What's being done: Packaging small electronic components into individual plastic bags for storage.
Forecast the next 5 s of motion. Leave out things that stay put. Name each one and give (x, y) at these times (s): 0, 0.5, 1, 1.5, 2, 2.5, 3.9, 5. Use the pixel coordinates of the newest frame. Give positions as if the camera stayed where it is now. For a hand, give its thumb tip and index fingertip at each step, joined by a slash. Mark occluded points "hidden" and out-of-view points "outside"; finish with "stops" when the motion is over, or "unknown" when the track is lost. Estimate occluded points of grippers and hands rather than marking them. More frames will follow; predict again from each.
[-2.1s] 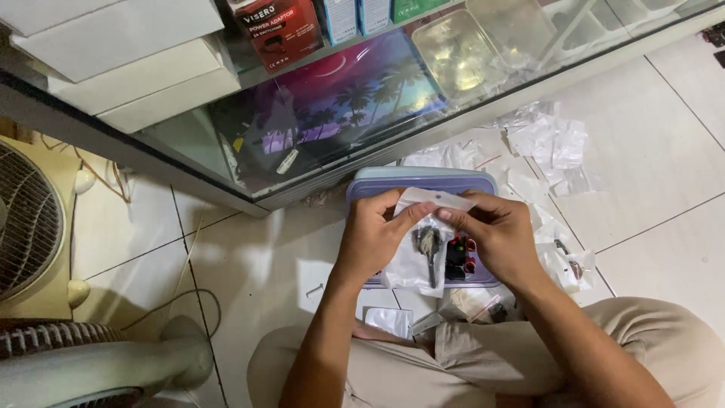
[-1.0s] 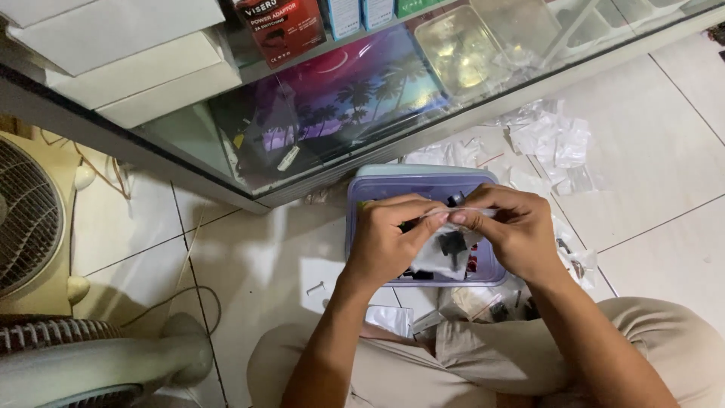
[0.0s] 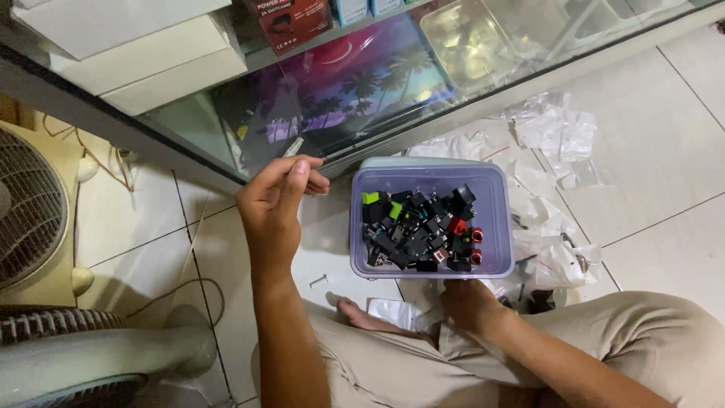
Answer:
small black socket component: hidden hidden hidden (453, 207) (434, 198) (448, 207) (426, 196) (411, 194)
left hand: (301, 166)/(320, 166) (346, 173)/(359, 173) (372, 174)/(376, 178) (391, 185)/(397, 179) (443, 211)/(451, 189) (435, 218)/(434, 207) (429, 209)/(432, 183) (424, 204)/(433, 181)
right hand: (448, 319)/(447, 298) (493, 318)/(468, 315) (439, 223)/(427, 210) (461, 210)/(448, 197) (497, 212)/(484, 184) (541, 194)/(532, 190) (504, 212)/(518, 187) (540, 241)/(528, 211)

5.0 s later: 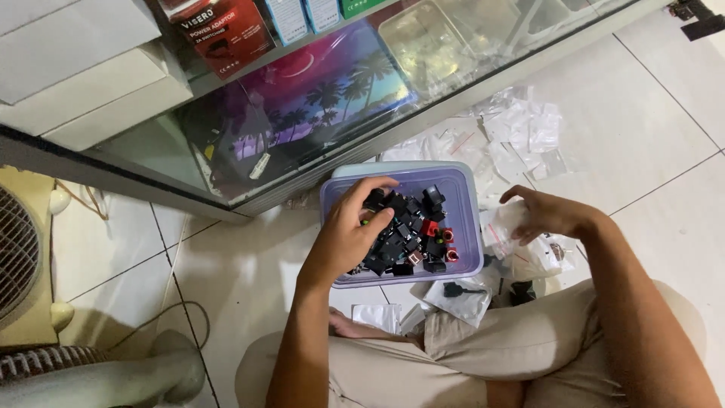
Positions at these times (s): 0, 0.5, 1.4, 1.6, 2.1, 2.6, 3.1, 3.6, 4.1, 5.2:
clear zip bag with red stripe: (504, 226) (506, 223) (410, 235) (414, 209) (401, 205) (411, 188) (408, 198) (387, 183) (380, 203) (391, 217)
small black socket component: (377, 201) (378, 201) (367, 238) (346, 227) (340, 220) (385, 232) (380, 219) (416, 227) (418, 225) (428, 211)
left hand: (390, 209)/(398, 186) (390, 211)/(400, 192) (402, 250)/(401, 250) (380, 230)/(384, 231) (379, 220)/(375, 223) (434, 231)/(415, 220) (399, 205)/(398, 220) (375, 204)/(380, 213) (391, 213)/(395, 239) (404, 210)/(413, 193)
right hand: (515, 233)/(502, 205) (524, 207)/(517, 217) (432, 213)/(423, 208) (445, 201)/(438, 203) (438, 210)/(438, 209) (417, 217)/(425, 215) (430, 226)/(440, 227) (420, 246)/(419, 217) (417, 244)/(421, 216) (426, 231)/(432, 206)

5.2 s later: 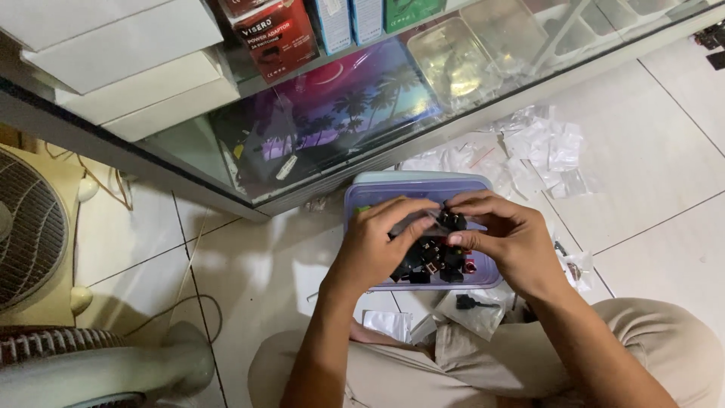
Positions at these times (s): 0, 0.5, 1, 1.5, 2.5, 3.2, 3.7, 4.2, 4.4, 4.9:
clear zip bag with red stripe: (417, 222) (420, 235) (420, 233) (434, 230) (440, 226) (436, 226) (424, 217) (442, 250) (430, 253) (442, 279)
small black socket component: (452, 220) (455, 234) (465, 240) (467, 240) (463, 221) (455, 222) (442, 214) (443, 224) (437, 232) (444, 247)
left hand: (430, 217)/(440, 201) (441, 261)/(443, 212) (443, 258)/(443, 213) (450, 259)/(452, 200) (455, 251)/(456, 196) (454, 241)/(455, 195) (442, 231)/(440, 189) (427, 218)/(432, 210) (427, 220)/(432, 218) (430, 229)/(433, 233)
right hand: (449, 239)/(455, 215) (458, 247)/(454, 237) (479, 253)/(472, 239) (481, 251)/(473, 243) (467, 222)/(469, 209) (459, 215)/(463, 216) (448, 238)/(451, 221) (457, 232)/(448, 221) (450, 245)/(446, 238) (455, 247)/(453, 249)

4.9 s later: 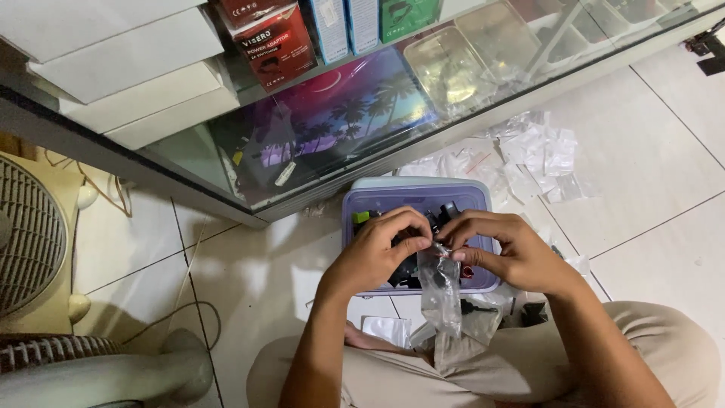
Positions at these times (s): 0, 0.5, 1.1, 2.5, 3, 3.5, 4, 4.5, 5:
clear zip bag with red stripe: (439, 283) (434, 273) (439, 219) (456, 219) (464, 219) (464, 215) (461, 216) (460, 224) (464, 223)
small black socket component: (441, 252) (446, 242) (455, 215) (449, 220) (449, 219) (451, 217) (448, 216) (445, 228) (449, 228)
left hand: (427, 234)/(431, 238) (433, 228)/(440, 220) (411, 219)/(407, 202) (424, 232)/(432, 216) (424, 228)/(430, 215) (430, 218)/(433, 215) (415, 209)/(416, 206) (423, 230)/(429, 225) (424, 233)/(428, 232)
right hand: (452, 251)/(450, 253) (456, 252)/(442, 239) (474, 226)/(476, 215) (463, 218)/(469, 219) (456, 225)/(480, 237) (458, 219)/(484, 234) (460, 220)/(485, 236) (457, 236)/(480, 246) (462, 235)/(488, 244)

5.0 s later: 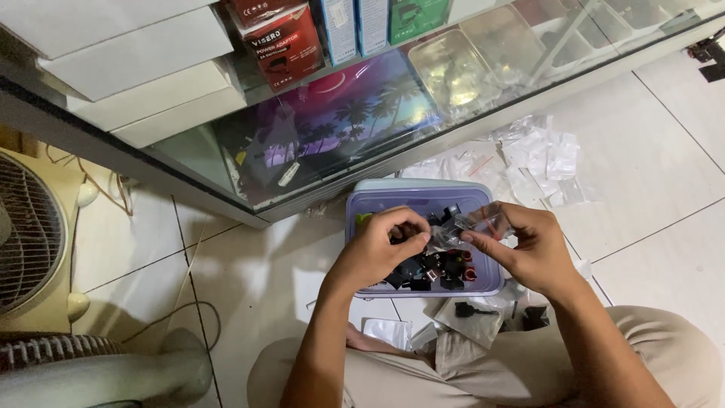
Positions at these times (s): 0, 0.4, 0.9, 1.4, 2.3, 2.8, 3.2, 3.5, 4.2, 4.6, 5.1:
clear zip bag with red stripe: (467, 226) (467, 227) (476, 215) (469, 218) (463, 211) (469, 211) (466, 211) (467, 212) (456, 214) stops
small black socket component: (452, 230) (451, 230) (458, 218) (451, 221) (455, 211) (458, 212) (458, 213) (463, 215) (452, 219) (445, 222) (442, 228)
left hand: (428, 235)/(430, 234) (436, 238)/(439, 230) (432, 221)/(438, 215) (435, 223)/(437, 221) (425, 214)/(424, 206) (434, 219)/(433, 211) (414, 203)/(410, 190) (408, 198)/(402, 190) (447, 221)/(432, 196) (440, 214)/(437, 190) (439, 205)/(447, 204)
right hand: (465, 238)/(491, 247) (462, 237)/(488, 248) (473, 222)/(500, 235) (463, 226)/(492, 239) (466, 220)/(491, 235) (476, 214)/(501, 227) (473, 202)/(493, 230) (478, 201)/(504, 227) (483, 213)/(512, 204) (465, 224)/(476, 198) (457, 229)/(465, 199)

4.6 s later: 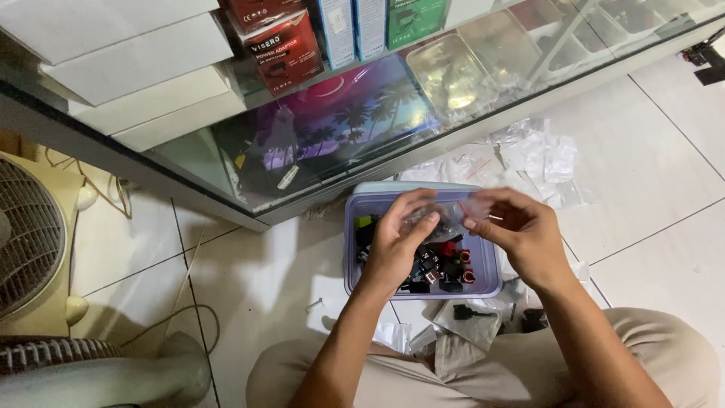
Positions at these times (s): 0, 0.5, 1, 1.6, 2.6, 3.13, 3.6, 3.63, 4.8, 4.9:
clear zip bag with red stripe: (447, 218) (449, 218) (452, 207) (457, 206) (458, 210) (453, 200) (453, 205) (451, 205) (435, 209) (438, 210)
small black socket component: (443, 223) (440, 230) (449, 213) (452, 212) (457, 214) (452, 207) (451, 211) (451, 211) (436, 219) (439, 221)
left hand: (438, 215)/(435, 192) (437, 207)/(445, 205) (457, 239)/(440, 198) (443, 227)/(434, 220) (443, 230)/(436, 215) (456, 236)/(444, 207) (450, 243)/(445, 215) (448, 238)/(446, 213) (434, 213)/(434, 201) (443, 221)/(439, 205)
right hand: (463, 226)/(474, 199) (455, 231)/(463, 200) (459, 228)/(468, 199) (453, 228)/(472, 203) (463, 231)/(475, 206) (467, 219)/(484, 204) (462, 220)/(472, 214) (463, 219)/(471, 213) (462, 217)/(457, 209) (455, 222)/(452, 214)

